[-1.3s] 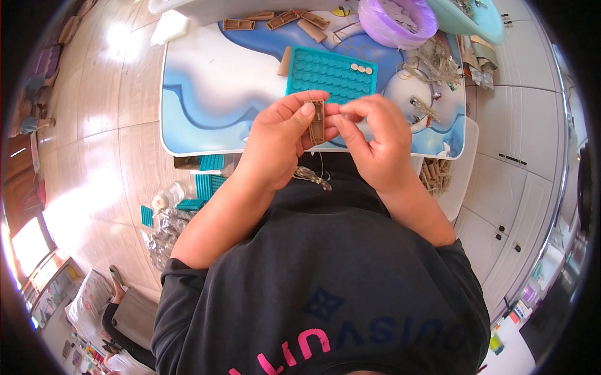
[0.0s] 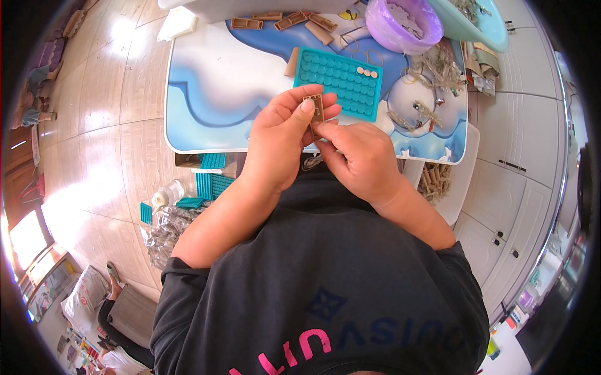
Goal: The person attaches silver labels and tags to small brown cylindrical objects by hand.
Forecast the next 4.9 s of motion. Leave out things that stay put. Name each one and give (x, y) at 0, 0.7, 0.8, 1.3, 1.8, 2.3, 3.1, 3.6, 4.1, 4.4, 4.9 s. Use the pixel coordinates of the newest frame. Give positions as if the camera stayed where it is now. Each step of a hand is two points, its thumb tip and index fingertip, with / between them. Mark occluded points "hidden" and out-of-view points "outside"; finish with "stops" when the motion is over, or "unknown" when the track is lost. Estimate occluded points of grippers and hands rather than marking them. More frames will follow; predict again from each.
brown plastic battery casing: (315, 112) (319, 112) (320, 112) (321, 111) (322, 110) (321, 112) (322, 112) (317, 115) (322, 118) stops
silver button cell: (360, 70) (340, 84) (339, 85) (325, 95) (325, 99) hidden hidden hidden hidden hidden hidden
silver button cell: (367, 72) (367, 72) (367, 72) (367, 72) (347, 82) (323, 95) hidden hidden hidden hidden hidden
silver button cell: (374, 74) (374, 74) (374, 74) (374, 74) (374, 74) (374, 74) (325, 94) hidden hidden hidden hidden
left hand: (307, 97)/(320, 89) (310, 96)/(323, 92) (311, 95)/(323, 92) (314, 93)/(325, 91) (315, 94)/(325, 91) (315, 95)/(326, 93) (316, 94)/(327, 94) (313, 95)/(324, 95) (321, 98)/(330, 101) stops
right hand: (324, 145)/(318, 130) (363, 75)/(365, 68) (363, 75)/(366, 69) (331, 104)/(337, 99) (370, 79)/(374, 75) (333, 104)/(338, 99) (336, 97)/(343, 93) (330, 109)/(329, 100) outside outside outside

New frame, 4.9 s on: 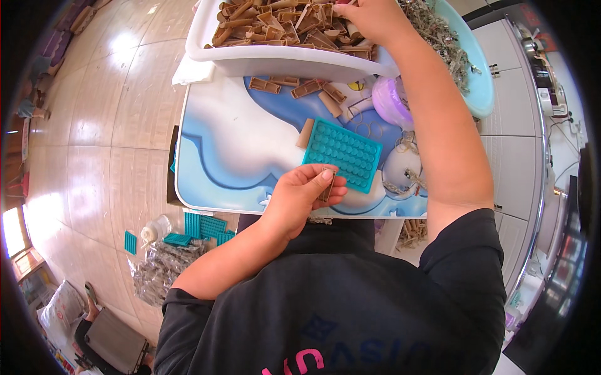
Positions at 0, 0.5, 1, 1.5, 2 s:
brown half-cylinder cover: hidden hidden (366, 66) (347, 184) (341, 197)
right hand: (335, 7)/(326, 1) (314, 13)/(317, 8) (367, 57)/(366, 48) (345, 198)/(343, 174) (333, 221)/(350, 173)

